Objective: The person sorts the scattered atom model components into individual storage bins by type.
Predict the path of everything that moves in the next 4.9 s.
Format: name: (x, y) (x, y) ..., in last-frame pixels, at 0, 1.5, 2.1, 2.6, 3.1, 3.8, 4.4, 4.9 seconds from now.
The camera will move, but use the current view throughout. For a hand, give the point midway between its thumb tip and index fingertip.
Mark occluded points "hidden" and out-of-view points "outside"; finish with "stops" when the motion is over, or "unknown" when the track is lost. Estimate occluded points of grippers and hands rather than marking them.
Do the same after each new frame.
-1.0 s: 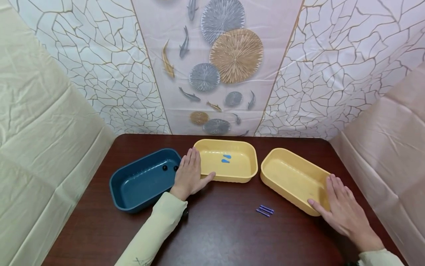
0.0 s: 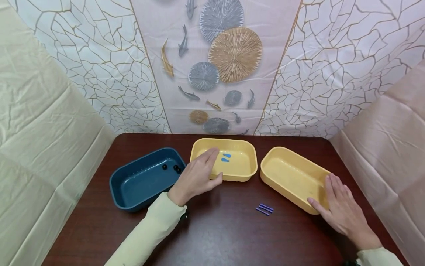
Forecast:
purple bond stick: (262, 211) (262, 211) (264, 213) (263, 212) (267, 209) (278, 188) (287, 170) (287, 175)
left hand: (225, 162) (258, 208) (259, 209) (259, 208) (258, 204) (274, 183) (283, 168) (287, 174)

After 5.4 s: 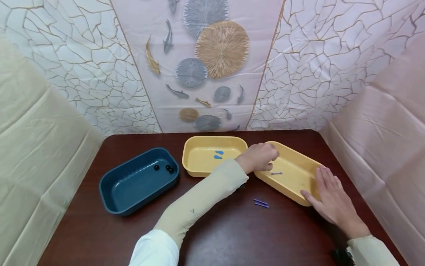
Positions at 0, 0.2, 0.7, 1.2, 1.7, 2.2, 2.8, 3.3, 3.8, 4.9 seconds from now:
purple bond stick: (261, 202) (261, 202) (261, 202) (261, 202) (261, 202) (261, 201) (263, 199) (264, 190) (271, 173) (275, 168)
left hand: (272, 162) (269, 167) (259, 182) (255, 198) (255, 200) (257, 199) (258, 196) (259, 187) (266, 171) (274, 166)

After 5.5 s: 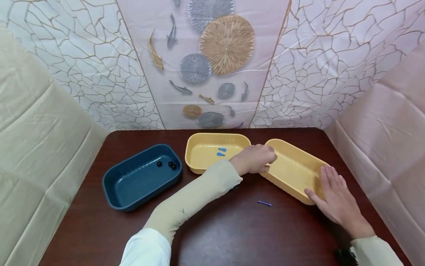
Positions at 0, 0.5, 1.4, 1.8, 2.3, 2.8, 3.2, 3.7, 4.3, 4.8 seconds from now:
purple bond stick: (265, 203) (265, 203) (265, 203) (265, 204) (265, 205) (270, 195) (275, 183) (282, 168) (282, 166) hidden
left hand: (269, 165) (260, 181) (260, 203) (262, 202) (263, 201) (266, 192) (270, 179) (276, 163) (278, 162) (277, 165)

